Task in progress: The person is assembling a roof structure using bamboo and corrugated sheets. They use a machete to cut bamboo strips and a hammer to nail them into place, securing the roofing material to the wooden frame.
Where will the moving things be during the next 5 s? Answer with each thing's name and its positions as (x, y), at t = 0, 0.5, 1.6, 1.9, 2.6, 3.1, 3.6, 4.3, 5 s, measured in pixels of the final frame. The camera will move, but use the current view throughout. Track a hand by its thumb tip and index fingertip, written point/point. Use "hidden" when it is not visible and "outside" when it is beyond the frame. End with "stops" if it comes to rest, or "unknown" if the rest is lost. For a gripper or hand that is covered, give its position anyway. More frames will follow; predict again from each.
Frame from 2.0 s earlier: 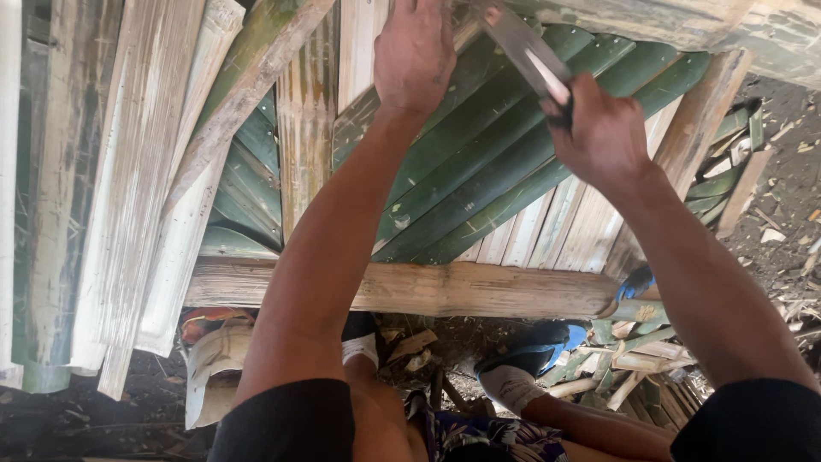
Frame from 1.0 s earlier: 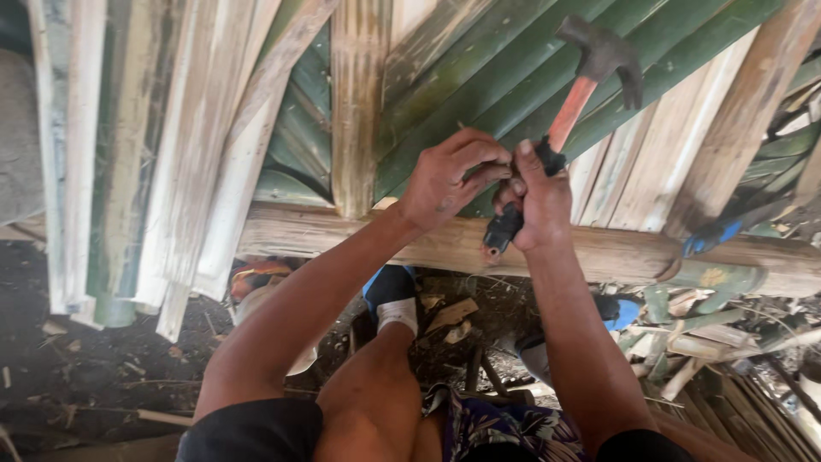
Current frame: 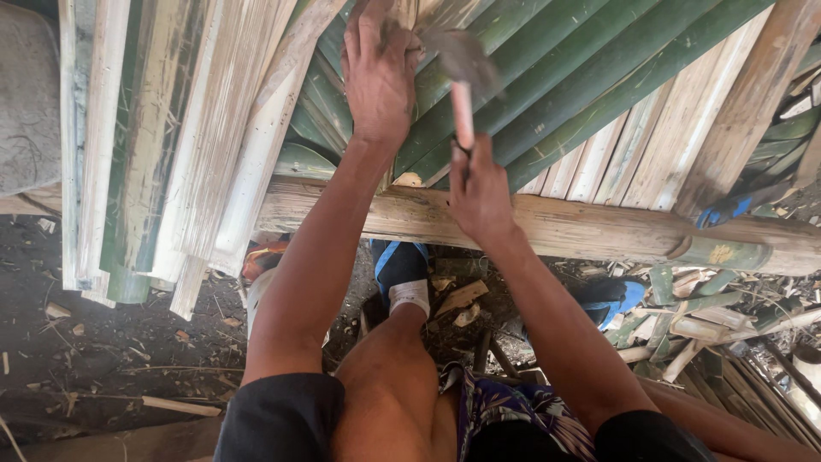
claw hammer with black grip: (462, 109) (505, 101) (553, 122) (587, 181) stops
machete with blue handle: (757, 199) (757, 199) (757, 199) (757, 199) (757, 199) (757, 199) (757, 199) outside (766, 224)
short green bamboo strip: hidden hidden hidden hidden hidden (812, 299) outside (665, 184) (676, 204)
left hand: (414, 57)/(410, 43) (415, 73)/(404, 20) (400, 70)/outside (455, 62)/outside (607, 238)/(620, 223) (640, 234)/(676, 233) (455, 28)/outside (641, 173)/(652, 157) (663, 193)/(693, 183)
right hand: (462, 150)/(466, 148) (485, 151)/(483, 149) (543, 176)/(567, 154) (628, 232)/(638, 222) (817, 287)/(811, 284) (730, 304)/(782, 300) (714, 187)/(784, 166) (807, 317)/outside (695, 269)/(715, 274)

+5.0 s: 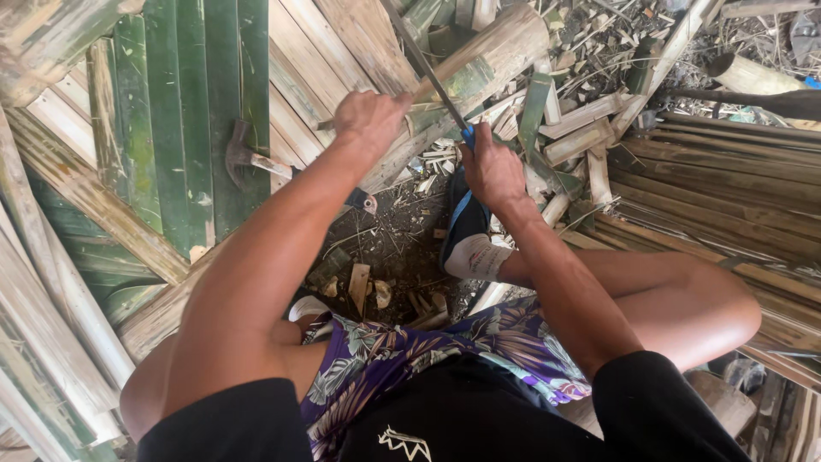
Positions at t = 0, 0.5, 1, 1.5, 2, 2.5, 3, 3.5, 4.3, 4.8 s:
machete with blue handle: (434, 80) (438, 70) (449, 77) (464, 74) (226, 104) (175, 150) (174, 161) (169, 192) (107, 226) (74, 206)
short green bamboo strip: (400, 113) (406, 106) (402, 114) (4, 184) (58, 121) (55, 145) (51, 148) (63, 149) (57, 157) (60, 166)
left hand: (378, 118)/(395, 88) (381, 112)/(402, 87) (390, 125)/(397, 98) (34, 195)/outside (98, 153)/(23, 119) (106, 206)/(60, 177) (90, 195)/(36, 166) (94, 197)/(37, 162) (75, 202)/(46, 158) (74, 198)/(42, 154)
right hand: (462, 142)/(479, 132) (466, 142)/(481, 134) (473, 146)/(489, 137) (465, 163)/(481, 160) (283, 191)/(293, 186) (241, 218)/(247, 199) (239, 225)/(231, 192) (228, 258)/(229, 212) (203, 288)/(174, 238) (181, 273)/(151, 219)

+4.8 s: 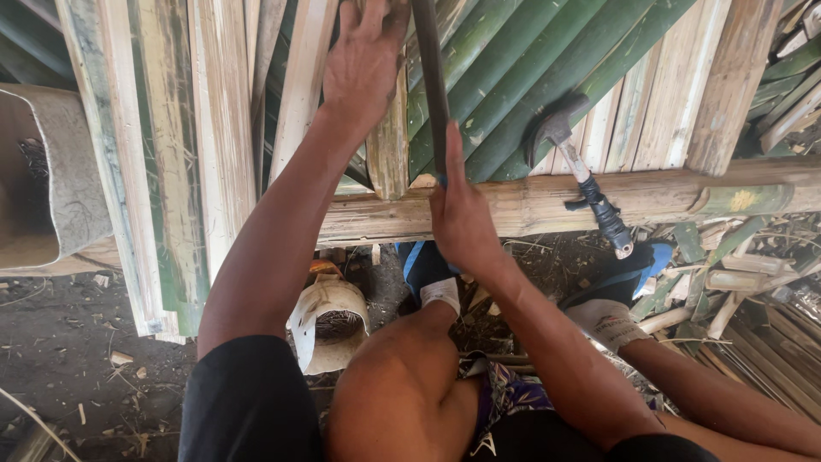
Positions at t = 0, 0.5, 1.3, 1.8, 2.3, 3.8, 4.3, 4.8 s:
machete with blue handle: (432, 77) (502, 170) (785, 195) (718, 156) (757, 190) (753, 126) (728, 153) (728, 153)
short green bamboo strip: (404, 19) (370, 35) (630, 172) (634, 170) (633, 176) outside (431, 10) (437, 17)
left hand: (384, 55)/outside outside (690, 232)/(696, 205) (680, 234)/(670, 219) (679, 236)/(671, 218) (430, 15)/(471, 8) (421, 20)/outside (410, 30)/outside
right hand: (440, 192)/(465, 130) (517, 263)/(535, 218) (746, 271)/(783, 260) (707, 243)/(732, 237) (739, 259)/(773, 254) (708, 181)/(742, 155) outside outside

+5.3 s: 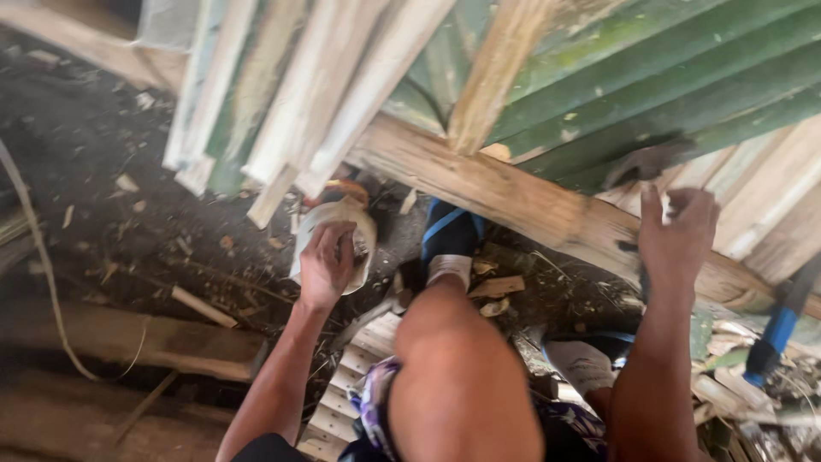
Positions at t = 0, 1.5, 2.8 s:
claw hammer with black grip: (645, 193) (596, 184) (765, 109)
left hand: (349, 232)/(353, 222) (166, 15)/(199, 18) outside
right hand: (649, 199)/(670, 199) (566, 211)/(572, 199) (728, 130)/(739, 137)

